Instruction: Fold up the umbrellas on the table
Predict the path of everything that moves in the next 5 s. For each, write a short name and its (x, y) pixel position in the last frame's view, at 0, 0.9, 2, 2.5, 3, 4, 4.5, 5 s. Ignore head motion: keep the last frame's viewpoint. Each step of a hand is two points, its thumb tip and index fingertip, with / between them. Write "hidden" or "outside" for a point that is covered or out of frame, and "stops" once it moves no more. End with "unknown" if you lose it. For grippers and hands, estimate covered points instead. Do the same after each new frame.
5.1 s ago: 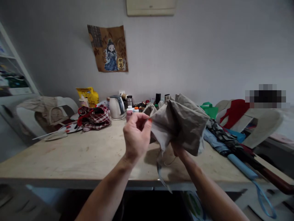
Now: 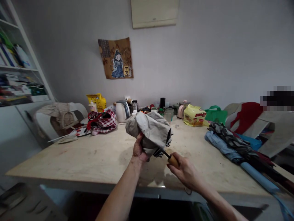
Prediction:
grey folding umbrella with wooden handle: (153, 133) (162, 140) (153, 142) (155, 152) (157, 153) (151, 143) (159, 139) (156, 139)
right hand: (170, 165)/(171, 165) (170, 134)/(173, 123) (179, 152)/(188, 130) (174, 138)/(162, 129) (159, 148)/(155, 145) (172, 179)/(168, 177) (158, 150)/(159, 125) (162, 158)/(160, 132)

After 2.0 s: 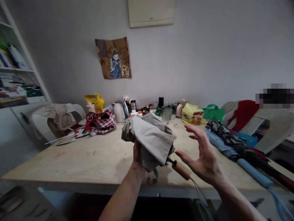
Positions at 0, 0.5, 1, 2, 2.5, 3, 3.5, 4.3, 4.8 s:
grey folding umbrella with wooden handle: (152, 142) (154, 151) (156, 152) (150, 142) (157, 138) (155, 138) (155, 139) (162, 136) (160, 142)
right hand: (177, 150)/(186, 128) (171, 136)/(160, 128) (158, 147)/(154, 144) (171, 178)/(168, 175) (157, 149)/(157, 124) (161, 157)/(159, 132) (166, 156)/(158, 134) (168, 147)/(165, 128) (165, 150)/(161, 134)

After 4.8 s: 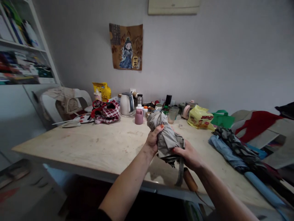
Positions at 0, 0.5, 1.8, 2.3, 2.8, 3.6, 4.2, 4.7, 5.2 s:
grey folding umbrella with wooden handle: (167, 140) (158, 131) (148, 129) (165, 132) (166, 138) (181, 146) (179, 141) (179, 141) (176, 143)
left hand: (164, 126)/(167, 126) (156, 118)/(154, 118) (147, 136)/(158, 135) (168, 146)/(166, 138) (168, 157)/(170, 155) (177, 171)/(179, 163) (181, 150)/(171, 136) (177, 152)/(171, 136) (188, 168)/(175, 139)
right hand: (172, 149)/(168, 132) (171, 156)/(171, 156) (199, 143)/(196, 145) (185, 139)/(185, 159) (191, 147)/(172, 129) (178, 137)/(178, 133) (176, 130)/(180, 126) (174, 130)/(177, 125) (170, 131)/(174, 127)

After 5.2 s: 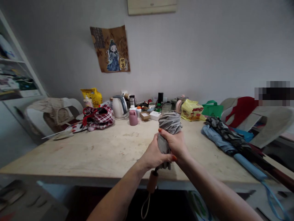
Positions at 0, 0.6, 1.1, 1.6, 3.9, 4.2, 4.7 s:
grey folding umbrella with wooden handle: (166, 139) (151, 135) (144, 136) (138, 137) (162, 139) (154, 135) (148, 133)
left hand: (178, 160)/(167, 134) (151, 143)/(157, 142) (141, 142)/(154, 134) (134, 143)/(148, 134) unknown
right hand: (159, 128)/(164, 124) (164, 131)/(161, 124) (168, 144)/(163, 140) (185, 140)/(179, 140) (170, 139)/(167, 139) (164, 137)/(166, 142) (166, 140)/(169, 147)

